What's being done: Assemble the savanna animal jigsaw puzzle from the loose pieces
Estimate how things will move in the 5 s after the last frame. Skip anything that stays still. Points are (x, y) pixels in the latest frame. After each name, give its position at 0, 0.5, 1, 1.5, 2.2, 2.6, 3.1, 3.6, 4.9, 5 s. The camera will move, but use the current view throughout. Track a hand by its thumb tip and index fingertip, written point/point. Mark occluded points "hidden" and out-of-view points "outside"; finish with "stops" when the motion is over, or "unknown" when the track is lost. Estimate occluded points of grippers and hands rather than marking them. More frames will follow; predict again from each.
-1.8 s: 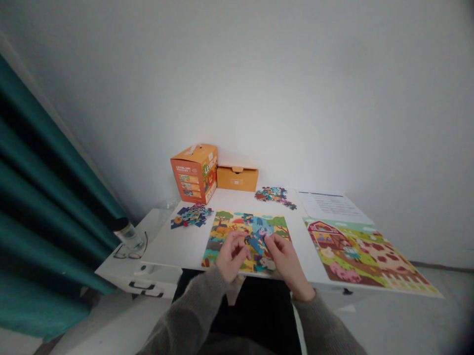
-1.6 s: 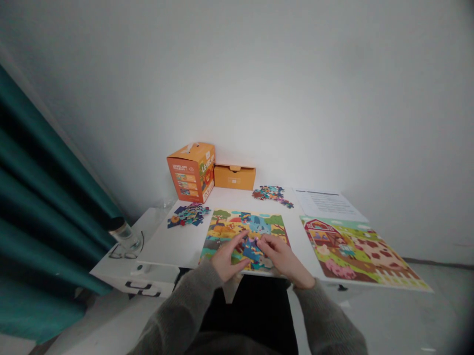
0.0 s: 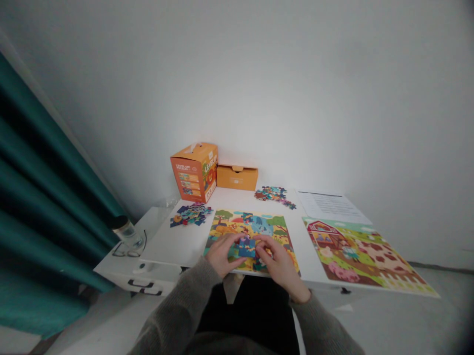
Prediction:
blue and teal puzzle piece: (247, 248) (242, 247) (233, 240) (242, 243) (249, 238) (254, 237) (257, 216) (257, 215) (251, 216) (251, 216)
left hand: (242, 258)/(246, 236) (243, 255)/(247, 236) (237, 246)/(239, 228) (246, 250)/(247, 231) (249, 244)/(241, 252) (251, 241)/(247, 250) (247, 219)/(248, 228) (246, 226)/(252, 220) (220, 212)/(223, 213) (207, 209)/(209, 210)
right hand: (257, 247)/(253, 241) (260, 251)/(255, 243) (267, 251)/(261, 248) (253, 250)/(250, 251) (254, 236)/(248, 226) (256, 245)/(249, 227) (261, 223)/(257, 212) (261, 221)/(256, 214) (267, 228)/(260, 218) (266, 229)/(260, 219)

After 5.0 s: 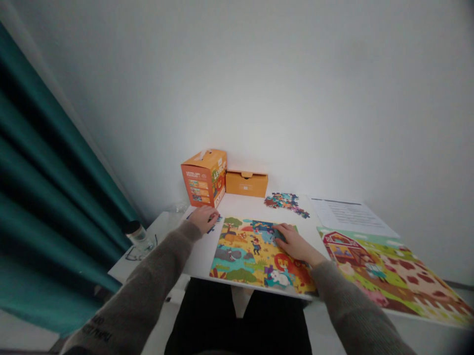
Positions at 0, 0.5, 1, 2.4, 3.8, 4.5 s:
pink and purple puzzle piece: hidden hidden (205, 214) (262, 244) stops
left hand: (216, 217)/(218, 217) (209, 217)/(208, 212) (211, 213)/(211, 214) (258, 241)/(258, 233) (257, 239)/(257, 231) (260, 236)/(254, 237)
right hand: (278, 239)/(272, 228) (275, 240)/(272, 229) (276, 239)/(273, 228) (269, 238)/(268, 234) (266, 250)/(263, 233) (263, 253)/(265, 242)

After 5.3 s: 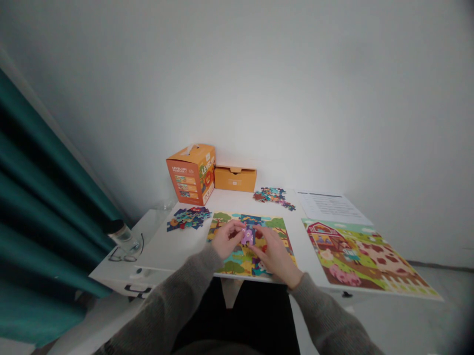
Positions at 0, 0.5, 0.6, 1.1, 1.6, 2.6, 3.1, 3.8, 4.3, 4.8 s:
pink and purple puzzle piece: (249, 236) (263, 236) (275, 233) (283, 234) stops
purple puzzle piece with red patch: hidden hidden hidden hidden hidden hidden (197, 214) (214, 210) (244, 235) (244, 237)
left hand: (246, 233)/(244, 229) (245, 236)/(248, 233) (246, 237)/(248, 235) (247, 241)/(248, 238) (246, 241)/(248, 238) (198, 216)/(200, 210) (202, 216)/(203, 214) (209, 211)/(207, 214) (235, 235)/(236, 237) (241, 239)/(241, 232)
right hand: (252, 245)/(252, 228) (268, 245)/(267, 232) (279, 241)/(278, 229) (291, 242)/(287, 232) (291, 240)/(286, 232) (292, 235)/(293, 226) (294, 234)/(294, 226) (296, 235)/(295, 227) (247, 241)/(244, 235) (248, 232)/(251, 241)

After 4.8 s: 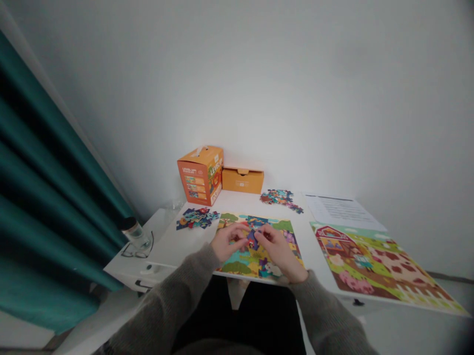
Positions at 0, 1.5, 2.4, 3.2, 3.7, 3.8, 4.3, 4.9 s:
purple puzzle piece with red patch: (252, 238) (244, 241) (221, 225) stops
red and blue puzzle piece: hidden hidden hidden hidden hidden (200, 213) (212, 216) (247, 238)
left hand: (249, 240)/(249, 232) (241, 248)/(244, 230) (217, 230)/(220, 221) (218, 228)/(224, 221) unknown
right hand: (255, 233)/(259, 242) (250, 249)/(245, 233) (256, 246)/(250, 239) (255, 247)/(249, 241) (256, 247)/(250, 241) (256, 247)/(250, 241) (256, 247)/(249, 240) (251, 237)/(250, 235)

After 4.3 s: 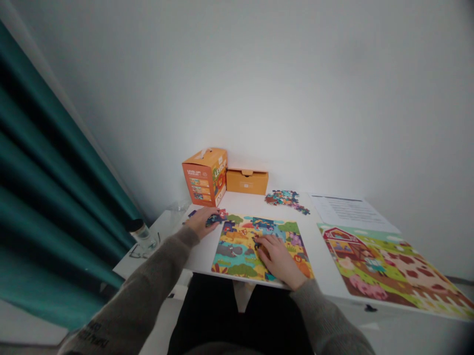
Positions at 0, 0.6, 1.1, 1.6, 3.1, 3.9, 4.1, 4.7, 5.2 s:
red and blue puzzle piece: (216, 218) (252, 240) (255, 233) (253, 239) (250, 239) (251, 237) (251, 240) (249, 238) (243, 244)
left hand: (216, 222)/(218, 215) (245, 248)/(253, 243) (247, 235)/(249, 225) (248, 235)/(251, 225) (246, 235)/(247, 231) (244, 237)/(246, 229) (248, 244)/(247, 232) (246, 244)/(244, 232) (240, 247)/(241, 236)
right hand: (261, 249)/(254, 242) (257, 239)/(255, 237) (261, 234)/(262, 240) (256, 237)/(258, 243) (254, 247)/(253, 228) (258, 237)/(257, 241) (258, 238)/(259, 245) (258, 244)/(254, 233) (253, 251)/(247, 240)

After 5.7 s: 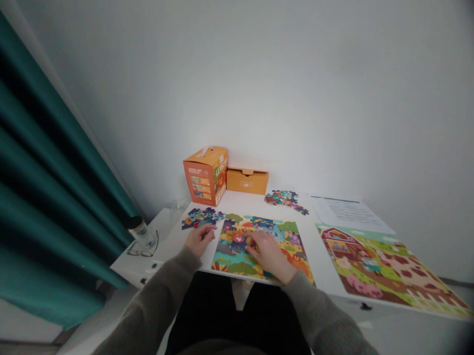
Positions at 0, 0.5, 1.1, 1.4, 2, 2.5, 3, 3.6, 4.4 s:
red and blue puzzle piece: (238, 241) (226, 233) (226, 234) (226, 234) (226, 234) (227, 234) (227, 234) (227, 234) hidden
dark blue puzzle piece: hidden hidden hidden hidden hidden hidden (207, 213) (233, 220) (236, 224)
left hand: (214, 233)/(216, 230) (220, 240)/(223, 232) (222, 240)/(225, 235) (223, 239)/(225, 235) (222, 239)/(224, 234) (209, 225)/(213, 222) (212, 216)/(209, 211) (230, 223)/(227, 220) (231, 225)/(230, 219)
right hand: (248, 247)/(244, 237) (232, 239)/(231, 232) (232, 239)/(229, 230) (232, 239)/(228, 229) (232, 238)/(228, 229) (235, 239)/(230, 227) (236, 241)/(230, 229) (242, 226)/(238, 218) (247, 231)/(239, 227)

